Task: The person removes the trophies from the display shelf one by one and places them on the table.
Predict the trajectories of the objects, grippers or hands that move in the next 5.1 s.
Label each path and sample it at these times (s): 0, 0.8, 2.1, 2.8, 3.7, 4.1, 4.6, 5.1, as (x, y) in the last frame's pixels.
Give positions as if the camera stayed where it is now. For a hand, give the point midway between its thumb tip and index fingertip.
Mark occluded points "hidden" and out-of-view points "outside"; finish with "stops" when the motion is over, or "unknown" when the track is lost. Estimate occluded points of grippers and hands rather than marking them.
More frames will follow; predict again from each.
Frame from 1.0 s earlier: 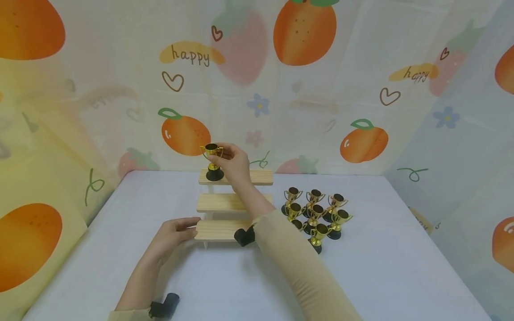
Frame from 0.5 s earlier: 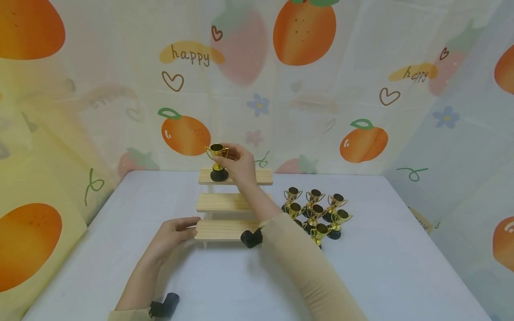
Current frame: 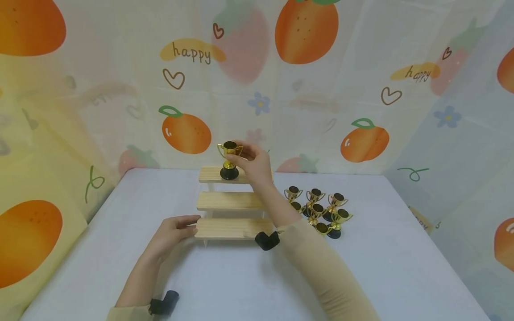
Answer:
small gold trophy with black base: (230, 160) (256, 171) (312, 186) (343, 205) (352, 226) (348, 232) (344, 237) (343, 237)
right hand: (225, 149) (255, 160) (312, 177) (345, 196) (353, 217) (349, 223) (345, 229) (342, 230)

